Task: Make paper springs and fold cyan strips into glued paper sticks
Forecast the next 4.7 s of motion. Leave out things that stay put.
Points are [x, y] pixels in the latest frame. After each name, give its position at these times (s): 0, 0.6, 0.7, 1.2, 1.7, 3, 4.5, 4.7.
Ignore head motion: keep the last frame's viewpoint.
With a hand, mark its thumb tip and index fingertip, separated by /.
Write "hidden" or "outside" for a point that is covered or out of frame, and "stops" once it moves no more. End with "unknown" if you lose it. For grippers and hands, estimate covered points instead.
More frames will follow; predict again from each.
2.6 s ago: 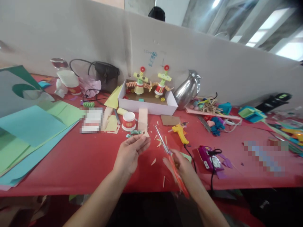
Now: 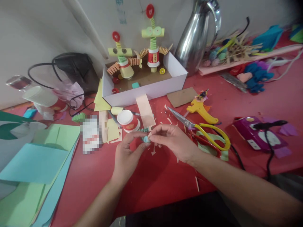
yellow hot glue gun: [201, 110] [201, 110] [201, 110] [201, 110] [201, 110] [216, 92] [172, 144] [172, 143]
cyan and green paper spring: [145, 139] [143, 139] [142, 138] [129, 136] [133, 135] [140, 138] [139, 143] [140, 142]
small peach paper cutout: [150, 135] [152, 132] [155, 134] [165, 155] [180, 186] [160, 151] stops
left hand: [148, 142]/[147, 136] [146, 141]/[144, 136] [144, 141]/[142, 137] [133, 138]/[129, 133] [138, 138]/[135, 132] [145, 141]/[144, 136] [145, 144]/[143, 138] [146, 144]/[143, 138]
right hand: [149, 138]/[151, 137] [153, 132]/[155, 133] [156, 133]/[157, 134] [170, 155]/[171, 158] [180, 167]/[179, 171] [209, 108]/[210, 102] [175, 159]/[185, 166] [174, 158]/[186, 166]

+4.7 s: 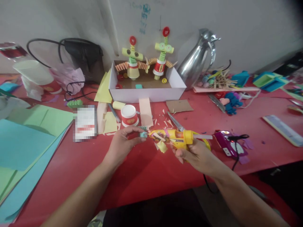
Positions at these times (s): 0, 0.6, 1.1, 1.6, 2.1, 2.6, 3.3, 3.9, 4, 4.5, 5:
yellow hot glue gun: [173, 137] [173, 136] [194, 117] stops
small peach paper cutout: [158, 146] [158, 146] [158, 146] [159, 147] [148, 125] [148, 129] stops
left hand: [147, 138]/[145, 132] [145, 138]/[144, 132] [144, 136]/[142, 130] [145, 137]/[145, 133] [140, 133]/[138, 128] [141, 134]/[141, 130] [141, 134]/[142, 131] [138, 136]/[144, 133] [138, 137]/[144, 133] stops
right hand: [174, 149]/[180, 159] [173, 149]/[182, 160] [192, 121]/[197, 114] [160, 146]/[161, 149] [150, 125]/[151, 125] [147, 130]/[150, 130] [147, 133]/[150, 132] [147, 135]/[148, 135] [147, 135]/[148, 134] [149, 133]/[148, 132] [149, 134]/[147, 135]

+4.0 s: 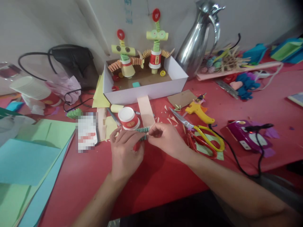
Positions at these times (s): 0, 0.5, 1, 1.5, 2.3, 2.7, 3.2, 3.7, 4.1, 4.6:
cyan and green paper spring: [143, 137] [140, 139] [143, 137] [140, 138] [139, 137] [137, 134] [136, 136] [137, 138] [140, 137] [145, 139]
small peach paper cutout: [148, 134] [148, 132] [149, 132] [147, 134] [147, 135] [145, 132] [145, 134] [145, 136] [151, 134] [155, 138]
left hand: [140, 141]/[145, 136] [141, 139]/[144, 135] [142, 140]/[146, 135] [142, 139]/[144, 135] [141, 137]/[143, 134] [140, 135]/[140, 132] [140, 136]/[141, 133] [141, 137]/[142, 134] [146, 138]/[146, 133] [143, 144]/[139, 136]
right hand: [148, 138]/[150, 137] [150, 136]/[149, 135] [150, 137]/[149, 138] [150, 136]/[146, 137] [149, 137]/[143, 137] [153, 131]/[146, 131] [152, 136]/[142, 134] [152, 137]/[143, 137] [164, 120]/[161, 118] [164, 123]/[159, 122]

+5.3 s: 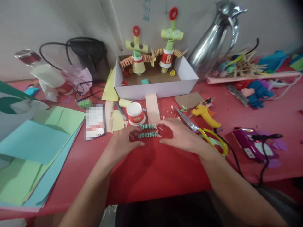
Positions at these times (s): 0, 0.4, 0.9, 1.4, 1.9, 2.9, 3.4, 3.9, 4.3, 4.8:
yellow hot glue gun: [204, 113] [204, 113] [204, 113] [204, 113] [204, 113] [204, 113] [199, 112] [212, 109] [182, 125] [176, 125]
cyan and green paper spring: [148, 135] [148, 135] [148, 135] [148, 135] [154, 133] [150, 135] [133, 122] [136, 121] [139, 122] [140, 124]
small peach paper cutout: [159, 135] [159, 135] [159, 135] [159, 135] [156, 138] [148, 148] [132, 138] hidden hidden hidden
left hand: [143, 142]/[141, 133] [137, 133]/[139, 129] [137, 132]/[142, 124] [140, 139]/[142, 134] [148, 137]/[147, 134] [149, 138]/[152, 130] [130, 125]/[131, 120] [135, 127]/[133, 122] [138, 127]/[137, 123] [140, 129]/[140, 125]
right hand: [162, 139]/[156, 125] [158, 135]/[155, 124] [154, 139]/[151, 124] [157, 141]/[153, 125] [155, 138]/[152, 131] [147, 148]/[139, 137] [202, 119]/[204, 118] [207, 124]/[204, 133] [184, 134]/[177, 141] [177, 134]/[177, 144]

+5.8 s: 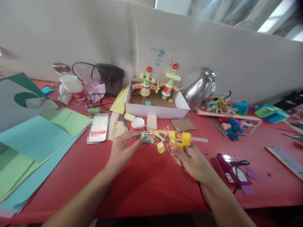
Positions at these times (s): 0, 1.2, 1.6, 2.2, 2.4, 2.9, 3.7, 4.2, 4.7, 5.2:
yellow hot glue gun: [172, 137] [174, 138] [172, 137] [172, 137] [172, 138] [173, 136] [173, 136] [172, 138] [192, 132] [197, 136]
cyan and green paper spring: [143, 136] [141, 135] [142, 135] [142, 137] [142, 137] [142, 137] [141, 136] [144, 136] [144, 136] [149, 141]
small peach paper cutout: hidden [138, 147] [139, 147] [139, 148] [139, 148] [139, 148] [138, 147] [139, 150] [139, 153] [140, 156]
left hand: [144, 139]/[145, 135] [142, 135]/[141, 132] [143, 137]/[142, 133] [143, 137]/[142, 134] [142, 137]/[142, 134] [142, 137]/[143, 134] [141, 137]/[141, 133] [144, 139]/[144, 136] [143, 140]/[144, 136] [147, 145]/[148, 141]
right hand: [172, 145]/[179, 161] [173, 145]/[180, 163] [171, 145]/[178, 161] [170, 146]/[178, 160] [170, 146]/[178, 160] [170, 144]/[177, 157] [170, 145]/[178, 157] [169, 146]/[176, 157] [191, 135]/[196, 133] [157, 134]/[157, 137]

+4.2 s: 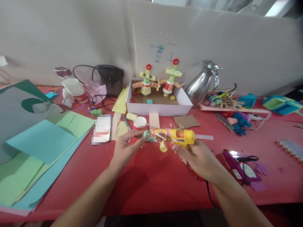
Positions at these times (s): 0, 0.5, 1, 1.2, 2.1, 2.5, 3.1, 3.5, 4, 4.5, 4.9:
yellow hot glue gun: [175, 136] [195, 129] [201, 133] stops
cyan and green paper spring: [146, 135] [146, 135] [151, 140] [151, 141] [150, 141] [150, 141] [144, 154] [144, 154] [143, 154] [141, 154] [153, 146]
small peach paper cutout: [141, 149] [142, 152] [143, 155] [141, 156] hidden hidden hidden hidden hidden hidden hidden
left hand: [146, 138]/[146, 135] [146, 140]/[145, 135] [149, 144]/[150, 140] [150, 144]/[151, 141] [148, 144]/[153, 140] [148, 145]/[152, 141] [141, 154]/[145, 156] [143, 155]/[145, 157] [142, 156]/[145, 157] [140, 155]/[143, 156] [153, 148]/[150, 144]
right hand: [171, 145]/[179, 155] [195, 131]/[200, 129] [158, 133]/[159, 136] [156, 136]/[157, 138] [163, 141]/[152, 141] [165, 144]/[152, 143] [181, 159]/[173, 157] [180, 161]/[172, 159] [179, 163]/[170, 160] [178, 162]/[170, 160] [176, 159]/[169, 158]

